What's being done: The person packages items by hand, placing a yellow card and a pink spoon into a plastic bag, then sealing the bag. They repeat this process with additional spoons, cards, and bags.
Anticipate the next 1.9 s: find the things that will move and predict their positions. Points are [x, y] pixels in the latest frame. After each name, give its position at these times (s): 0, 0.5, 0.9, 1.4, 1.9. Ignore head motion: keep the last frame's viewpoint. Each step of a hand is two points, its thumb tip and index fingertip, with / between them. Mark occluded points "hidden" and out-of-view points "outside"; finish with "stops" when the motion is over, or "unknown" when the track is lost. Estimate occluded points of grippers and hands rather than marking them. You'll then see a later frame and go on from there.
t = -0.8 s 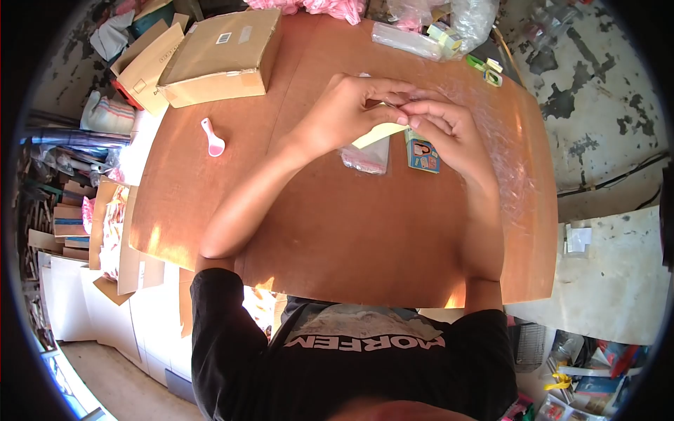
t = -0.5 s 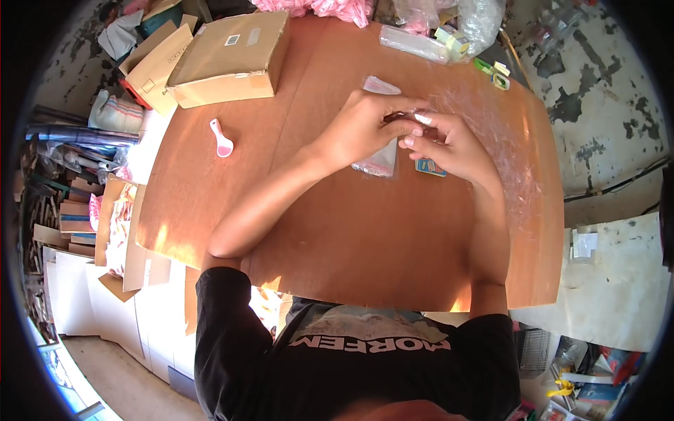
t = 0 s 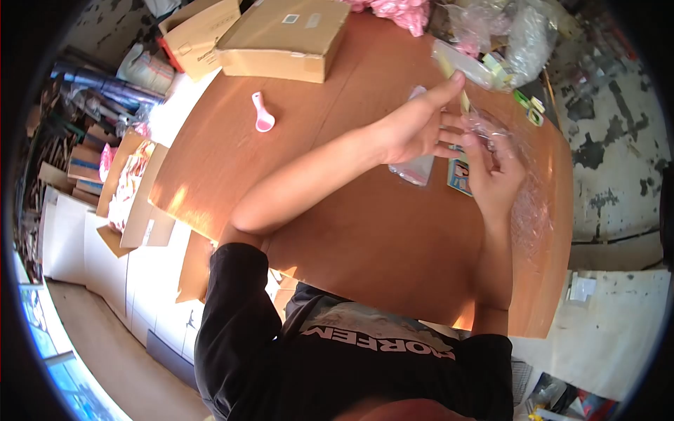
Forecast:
pink plastic spoon: [261, 113] [261, 113] [324, 98] [441, 90] [436, 85]
blue printed card with yellow back: [461, 95] [287, 10] [269, 8] outside [385, 17]
clear plastic bag: [479, 122] [328, 31] [327, 32] [375, 44] [431, 72]
left hand: [461, 83]/[470, 106] outside outside outside [417, 8]/outside
right hand: [468, 134]/[474, 117] [345, 83]/[335, 74] [256, 104]/[253, 90] [449, 108]/[438, 100] [470, 117]/[454, 95]

